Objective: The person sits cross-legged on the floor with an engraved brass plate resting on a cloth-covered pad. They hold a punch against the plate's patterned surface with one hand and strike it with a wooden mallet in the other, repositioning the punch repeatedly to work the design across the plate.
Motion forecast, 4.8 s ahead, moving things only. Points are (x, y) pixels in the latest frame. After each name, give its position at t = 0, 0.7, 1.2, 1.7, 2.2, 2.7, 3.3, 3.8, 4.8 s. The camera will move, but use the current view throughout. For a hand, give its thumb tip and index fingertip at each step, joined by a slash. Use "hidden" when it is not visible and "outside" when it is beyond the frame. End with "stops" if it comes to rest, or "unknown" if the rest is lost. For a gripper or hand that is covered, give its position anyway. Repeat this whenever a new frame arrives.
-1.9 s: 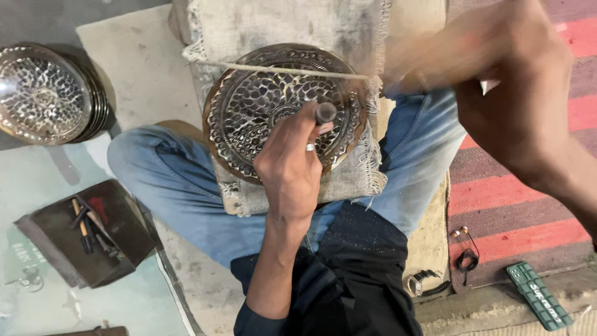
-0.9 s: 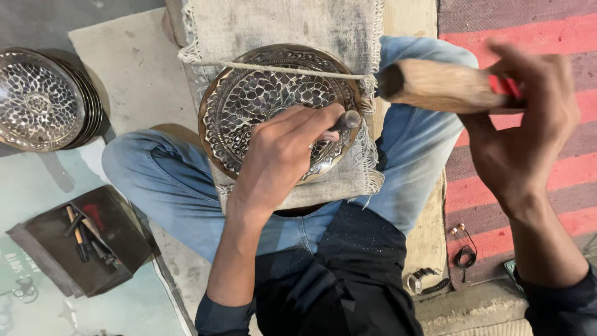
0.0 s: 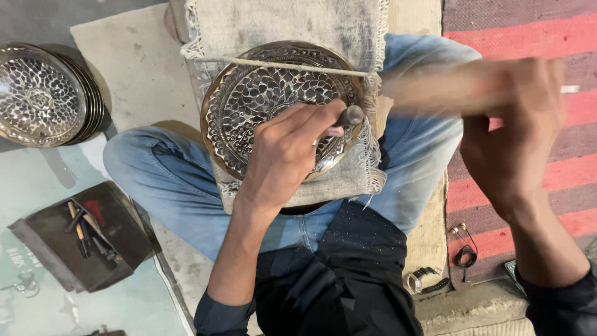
wooden mallet with red tape: (462, 90) (456, 93) (516, 75) (543, 82) (523, 66) (466, 87) (439, 97) (525, 65) (463, 88)
left hand: (319, 124)/(337, 101) (317, 124)/(341, 105) (315, 124)/(341, 101) (315, 128)/(335, 107) (312, 132)/(331, 107) (315, 130)/(335, 108) (311, 129)/(337, 106) (311, 132)/(337, 107) (321, 122)/(348, 107)
right hand: (467, 94)/(474, 66) (456, 106)/(459, 88) (460, 112)/(456, 86) (464, 97)/(474, 94) (471, 104)/(475, 88) (449, 102)/(468, 78) (447, 97)/(450, 85) (460, 107)/(456, 90) (463, 107)/(493, 75)

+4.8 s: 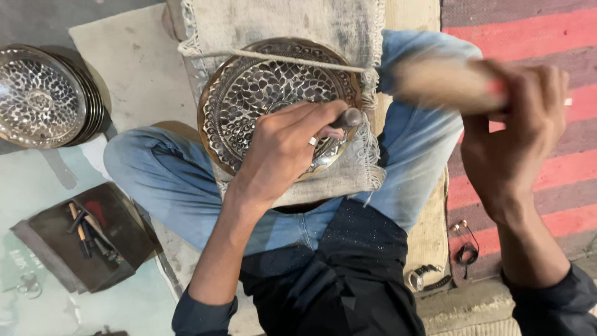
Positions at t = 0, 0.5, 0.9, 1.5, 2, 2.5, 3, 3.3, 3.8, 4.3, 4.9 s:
wooden mallet with red tape: (462, 84) (521, 68) (465, 80) (477, 81) (489, 67) (520, 54) (436, 97) (535, 117) (526, 109) (427, 50) (375, 67)
metal punch: (344, 119) (345, 114) (345, 115) (348, 114) (351, 116) (353, 117) (346, 119) (249, 117) (276, 132) (279, 137) (281, 148)
left hand: (320, 120)/(347, 105) (326, 121)/(341, 98) (319, 122)/(341, 101) (319, 121)/(342, 100) (318, 119)/(346, 100) (320, 122)/(348, 100) (320, 120)/(350, 109) (282, 125)/(255, 94) (296, 127)/(283, 122) (292, 130)/(285, 126) (292, 137)/(285, 126)
right hand: (462, 104)/(492, 71) (478, 89)/(509, 47) (452, 90)/(476, 70) (452, 100)/(457, 79) (456, 98)/(456, 75) (453, 101)/(458, 95) (446, 104)/(462, 80) (468, 122)/(500, 100) (444, 128)/(464, 112) (457, 50)/outside (417, 41)/(395, 1)

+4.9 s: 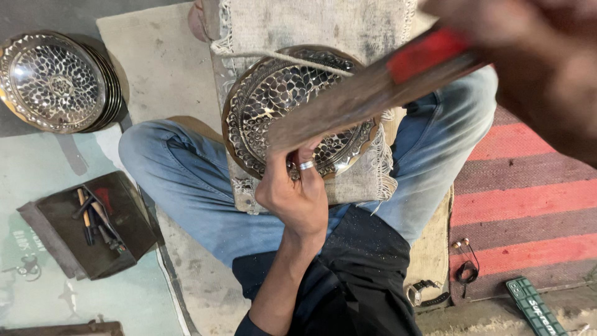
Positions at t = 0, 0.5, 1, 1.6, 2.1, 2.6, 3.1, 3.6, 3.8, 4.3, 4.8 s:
wooden mallet with red tape: (392, 79) (394, 60) (372, 67) (365, 59) (374, 73) (376, 75) (379, 75) (440, 61) (442, 50) (430, 65) (412, 78)
metal punch: (291, 152) (295, 139) (294, 139) (293, 139) (295, 143) (296, 140) (299, 137) (311, 136) (311, 134) (313, 135) (315, 139)
left hand: (302, 142)/(296, 131) (301, 141)/(301, 127) (299, 147)/(296, 131) (299, 152)/(297, 131) (299, 156)/(299, 128) (302, 153)/(299, 127) (300, 150)/(302, 128) (311, 142)/(315, 127) (310, 144)/(317, 125) (312, 143)/(316, 126) (310, 150)/(315, 128)
right hand: (435, 58)/(418, 18) (455, 56)/(426, 10) (466, 50)/(426, 5) (455, 21)/outside (454, 38)/(422, 28) (474, 32)/(469, 37) (472, 57)/(454, 46) (498, 55)/(472, 30) (495, 60)/(464, 34) (501, 60)/(463, 30) (491, 56)/(460, 28)

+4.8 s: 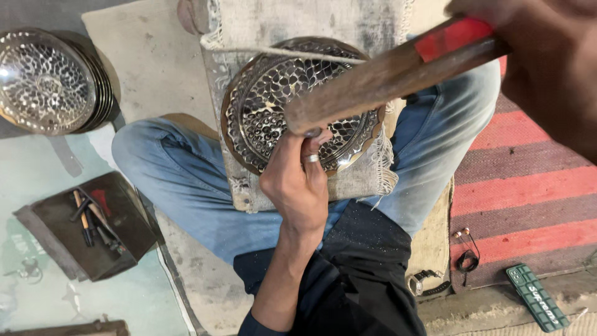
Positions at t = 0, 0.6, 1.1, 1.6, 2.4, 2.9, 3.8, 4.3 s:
wooden mallet with red tape: (410, 67) (403, 65) (425, 44) (434, 46) (498, 52) (442, 82) (482, 43) (453, 77)
metal punch: (312, 133) (311, 131) (312, 127) (311, 125) (333, 124) stops
left hand: (308, 144)/(313, 121) (305, 143)/(312, 122) (305, 150)/(308, 120) (305, 143)/(313, 116) (327, 136)/(338, 106) (326, 135)/(333, 113) (323, 135)/(333, 110) (319, 136)/(332, 115)
right hand: (491, 42)/(459, 13) (473, 38)/(452, 25) (477, 39)/(442, 41) (480, 37)/(462, 26) (489, 99)/(503, 57) (492, 88)/(509, 92) (465, 70)/(505, 47) (471, 78)/(472, 64)

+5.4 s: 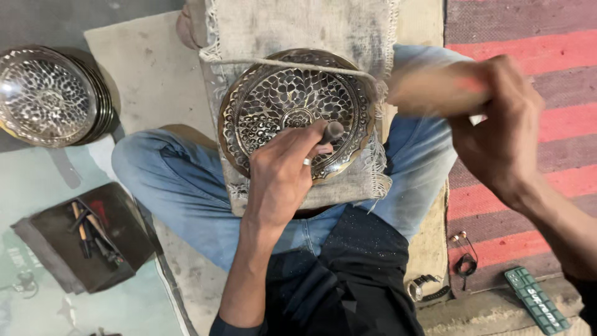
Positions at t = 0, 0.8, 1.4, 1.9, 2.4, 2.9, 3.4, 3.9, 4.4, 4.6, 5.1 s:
wooden mallet with red tape: (448, 89) (528, 85) (451, 103) (451, 105) (413, 121) (445, 110) (440, 120) (507, 184) (464, 139) (415, 147) (522, 115)
metal punch: (330, 133) (335, 140) (335, 138) (337, 139) (334, 141) (339, 138) (338, 140) (340, 143) (346, 146) stops
left hand: (309, 145)/(327, 121) (310, 152)/(330, 129) (315, 148)/(329, 129) (312, 150)/(331, 128) (307, 150)/(328, 127) (306, 152)/(330, 127) (306, 152)/(331, 128) (313, 157)/(344, 134) (312, 151)/(342, 136) (314, 152)/(340, 141) (309, 154)/(339, 139)
right hand: (452, 93)/(458, 70) (439, 118)/(474, 74) (450, 108)/(463, 103) (442, 110)/(461, 94) (447, 122)/(433, 99) (430, 122)/(444, 112) (438, 128)/(445, 105) (429, 177)/(450, 162) (443, 162)/(468, 149) (444, 154)/(452, 144) (449, 149)/(471, 144)

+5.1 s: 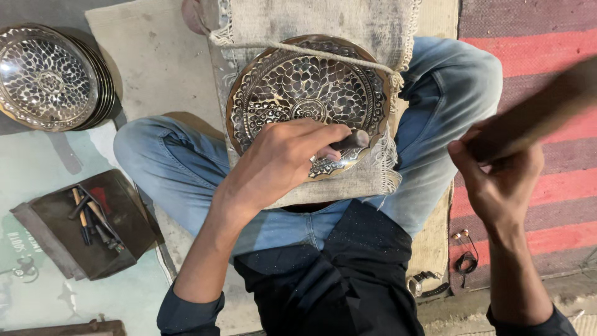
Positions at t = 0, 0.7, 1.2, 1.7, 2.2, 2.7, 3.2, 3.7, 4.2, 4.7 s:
wooden mallet with red tape: (532, 114) (429, 131) (490, 105) (445, 125) (421, 135) (520, 129) (448, 172) (486, 172) (419, 174) (466, 177)
metal punch: (350, 141) (347, 140) (350, 140) (350, 140) (348, 142) (363, 144) (359, 160) stops
left hand: (313, 146)/(345, 132) (313, 142)/(342, 129) (309, 144)/(342, 131) (313, 142)/(344, 132) (311, 143)/(344, 128) (327, 148)/(374, 135) (312, 146)/(364, 148) stops
right hand: (455, 146)/(477, 141) (445, 132)/(459, 128) (433, 139)/(445, 130) (434, 136)/(442, 127) (428, 135)/(441, 131) (431, 174)/(455, 147) (412, 202)/(439, 189) (421, 195)/(448, 185) (415, 199)/(437, 185) (406, 195)/(430, 187)

